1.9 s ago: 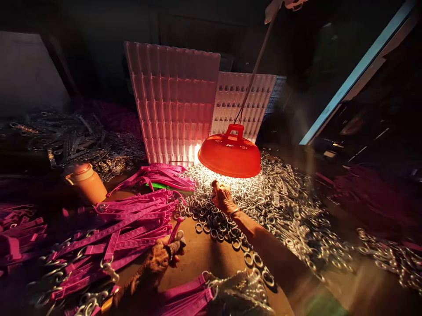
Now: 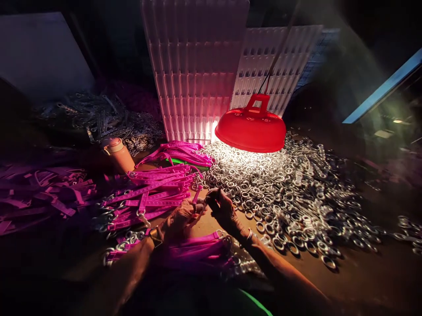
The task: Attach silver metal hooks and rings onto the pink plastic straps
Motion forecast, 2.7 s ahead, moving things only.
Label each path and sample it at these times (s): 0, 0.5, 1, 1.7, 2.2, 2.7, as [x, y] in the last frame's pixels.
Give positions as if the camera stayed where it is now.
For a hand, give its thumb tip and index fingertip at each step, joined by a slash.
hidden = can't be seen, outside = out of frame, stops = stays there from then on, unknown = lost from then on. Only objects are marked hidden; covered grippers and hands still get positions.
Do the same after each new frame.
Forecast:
pink plastic strap: hidden [203, 197] [206, 215] [212, 258] [211, 258] [212, 280]
silver metal hook with ring: [208, 200] [212, 195] [210, 203] [220, 240] [218, 256] [220, 275]
right hand: [210, 198]/[210, 199] [214, 192]/[215, 195] [211, 198]/[214, 202] [225, 269]/[216, 257] [217, 279]/[213, 270] [217, 290]/[212, 277]

